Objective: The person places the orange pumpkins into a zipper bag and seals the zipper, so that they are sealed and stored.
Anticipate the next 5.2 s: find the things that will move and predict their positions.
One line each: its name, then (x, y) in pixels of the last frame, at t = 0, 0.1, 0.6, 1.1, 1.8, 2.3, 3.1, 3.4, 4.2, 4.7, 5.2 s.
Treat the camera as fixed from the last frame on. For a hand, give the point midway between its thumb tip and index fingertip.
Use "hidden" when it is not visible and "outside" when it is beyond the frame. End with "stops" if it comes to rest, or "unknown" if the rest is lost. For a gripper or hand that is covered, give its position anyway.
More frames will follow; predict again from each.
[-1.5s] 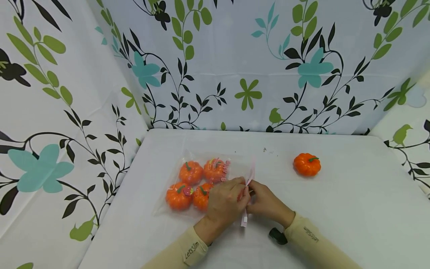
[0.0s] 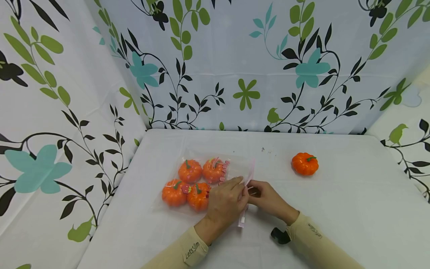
small orange pumpkin: (304, 164) (304, 164) (304, 164) (304, 164) (305, 165) (304, 166) (267, 177) (258, 180) (253, 180) (252, 173) (245, 168)
right hand: (237, 193) (239, 193) (266, 178) (296, 151) (303, 160) (300, 166) (265, 178) (255, 180) (249, 181) (249, 172) (247, 169)

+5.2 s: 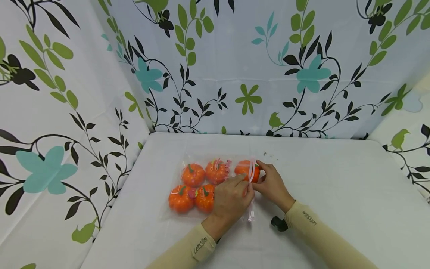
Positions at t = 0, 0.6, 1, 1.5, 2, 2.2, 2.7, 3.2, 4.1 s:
small orange pumpkin: (247, 171) (243, 170) (241, 170) (239, 167) (235, 167) stops
left hand: (246, 183) (245, 184) (247, 183) (249, 182) (248, 184) (248, 184) (253, 187) (248, 182) (252, 224)
right hand: (249, 172) (249, 175) (249, 176) (245, 180) (242, 179) (243, 181) (262, 173) (259, 179) (258, 215)

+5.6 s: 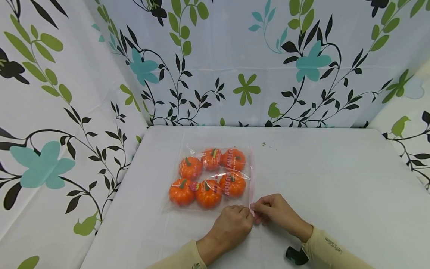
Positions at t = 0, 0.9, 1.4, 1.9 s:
right hand: (248, 210) (246, 190) (250, 172) (254, 157)

